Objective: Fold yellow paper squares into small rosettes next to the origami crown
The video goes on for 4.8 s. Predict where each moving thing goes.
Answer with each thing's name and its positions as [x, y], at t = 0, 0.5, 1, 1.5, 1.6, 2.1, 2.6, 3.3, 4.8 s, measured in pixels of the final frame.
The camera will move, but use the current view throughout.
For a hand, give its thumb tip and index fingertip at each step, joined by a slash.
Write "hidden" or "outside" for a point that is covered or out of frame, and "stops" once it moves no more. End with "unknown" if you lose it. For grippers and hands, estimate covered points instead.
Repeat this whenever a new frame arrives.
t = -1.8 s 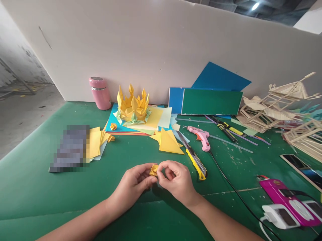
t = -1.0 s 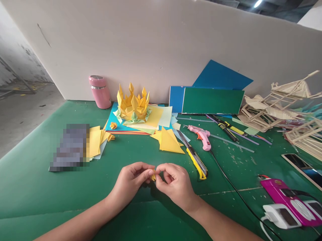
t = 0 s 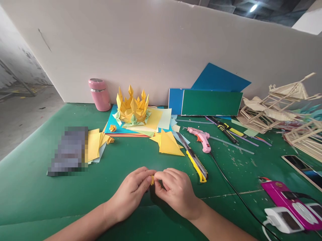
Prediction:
small yellow paper rosette: [152, 180] [151, 183] [155, 172] [154, 172] [154, 172] [155, 174] [151, 163] [153, 169] [153, 173]
left hand: [152, 175]/[161, 180] [149, 186]/[164, 181] [155, 174]/[157, 171] [154, 173]/[162, 173] [153, 173]/[162, 175] [154, 174]/[164, 177] [149, 163]/[153, 158] [158, 174]/[152, 168] [157, 173]/[152, 171]
right hand: [160, 177]/[158, 187] [158, 180]/[157, 189] [161, 174]/[160, 178] [160, 173]/[158, 179] [160, 172]/[159, 180] [161, 173]/[159, 180] [157, 171]/[153, 162] [159, 167]/[154, 165] [157, 170]/[154, 171]

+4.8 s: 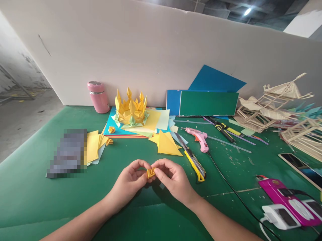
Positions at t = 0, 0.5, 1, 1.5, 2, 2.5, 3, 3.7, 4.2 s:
small yellow paper rosette: [150, 173] [151, 172] [151, 165] [152, 174] [153, 175] [146, 162] [122, 128] [125, 130] [123, 130]
yellow paper square: [168, 144] [168, 144] [168, 144] [168, 144] [168, 144] [168, 144] [168, 144] [165, 147] [160, 162]
left hand: [154, 172]/[150, 170] [153, 169]/[149, 172] [152, 172]/[153, 174] [152, 178]/[155, 174] [153, 174]/[156, 175] [146, 160]/[146, 158] [125, 133]/[123, 125] [125, 132]/[129, 127] [149, 162]/[141, 149]
right hand: [154, 170]/[151, 170] [154, 168]/[152, 169] [155, 167]/[156, 171] [154, 174]/[156, 176] [158, 174]/[156, 180] [168, 157]/[163, 153] [170, 155]/[166, 144] [172, 155]/[166, 144] [169, 156]/[162, 155]

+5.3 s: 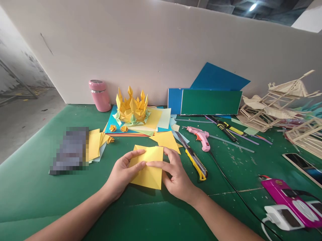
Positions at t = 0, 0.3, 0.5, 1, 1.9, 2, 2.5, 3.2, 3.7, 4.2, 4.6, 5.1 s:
yellow paper square: [148, 167] [150, 171] [149, 172] [153, 169] [153, 168] [153, 168] [153, 168] [156, 164] [156, 168] [153, 170] [141, 158] [155, 172]
left hand: [148, 160]/[144, 152] [148, 163]/[147, 154] [149, 163]/[149, 157] [150, 168]/[149, 171] [148, 161]/[143, 165] [148, 161]/[144, 165] [149, 161]/[143, 166] [150, 165]/[139, 167] [154, 174]/[156, 164] [153, 180]/[159, 161] [141, 165]/[142, 146] [149, 179]/[158, 178]
right hand: [162, 167]/[146, 166] [159, 169]/[148, 174] [152, 177]/[149, 179] [151, 171]/[162, 180] [151, 172]/[148, 167] [152, 169]/[149, 168] [155, 165]/[153, 169] [160, 158]/[163, 165] [158, 161]/[162, 169] [156, 164]/[159, 173] [160, 163]/[163, 173] [158, 165]/[158, 169]

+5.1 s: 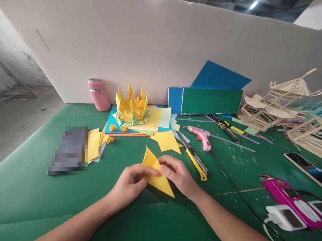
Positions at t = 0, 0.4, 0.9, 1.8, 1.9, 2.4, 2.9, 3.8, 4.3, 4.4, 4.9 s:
yellow paper square: [155, 173] [161, 188] [160, 184] [159, 189] [159, 189] [161, 204] [148, 169] [149, 170] [154, 173] [156, 174] [160, 176]
left hand: [149, 180]/[158, 179] [147, 195]/[164, 195] [157, 187]/[164, 190] [152, 188]/[166, 181] [152, 189]/[166, 182] [156, 201]/[174, 192] [150, 164]/[137, 145] [149, 173]/[151, 153] [153, 167]/[150, 159] [154, 170]/[151, 164] [153, 167]/[155, 167]
right hand: [158, 166]/[158, 170] [158, 166]/[160, 178] [159, 164]/[162, 173] [156, 166]/[165, 176] [156, 166]/[165, 176] [164, 157]/[164, 162] [148, 186]/[155, 164] [156, 167]/[157, 167] [158, 164]/[157, 164] [160, 162]/[158, 162] [164, 162]/[162, 164]

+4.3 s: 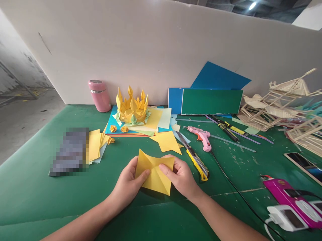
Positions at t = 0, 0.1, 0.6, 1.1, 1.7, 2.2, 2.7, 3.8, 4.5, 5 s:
yellow paper square: [155, 173] [156, 175] [161, 176] [160, 175] [154, 166] [153, 171] [153, 172] [154, 178] [152, 184] [153, 184]
left hand: [153, 167]/[151, 160] [154, 170]/[152, 165] [154, 168]/[156, 167] [153, 166]/[150, 171] [146, 166]/[147, 167] [148, 167]/[149, 169] [151, 171]/[153, 175] [151, 174]/[152, 179] [152, 176]/[153, 182] [153, 174]/[152, 179]
right hand: [159, 165]/[157, 164] [161, 162]/[159, 163] [165, 162]/[163, 164] [163, 165]/[163, 166] [174, 160]/[168, 167] [157, 172]/[155, 166] [156, 171]/[155, 173] [159, 173]/[159, 180] [158, 176]/[160, 182] [156, 174]/[159, 181]

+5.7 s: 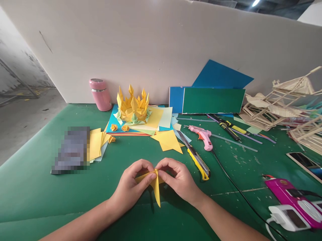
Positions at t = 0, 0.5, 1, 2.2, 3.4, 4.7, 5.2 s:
yellow paper square: [155, 181] [156, 180] [152, 171] [150, 167] [149, 169] [155, 165] [156, 168]
left hand: [154, 171]/[152, 176] [157, 173]/[152, 172] [150, 165]/[145, 168] [151, 161]/[150, 165] [146, 155]/[149, 158] [151, 161]/[153, 159] [154, 164]/[149, 163]
right hand: [156, 171]/[156, 173] [158, 172]/[164, 179] [155, 174]/[154, 171] [160, 164]/[155, 161] [161, 165]/[157, 165] [159, 165]/[160, 165] [161, 167]/[161, 168]

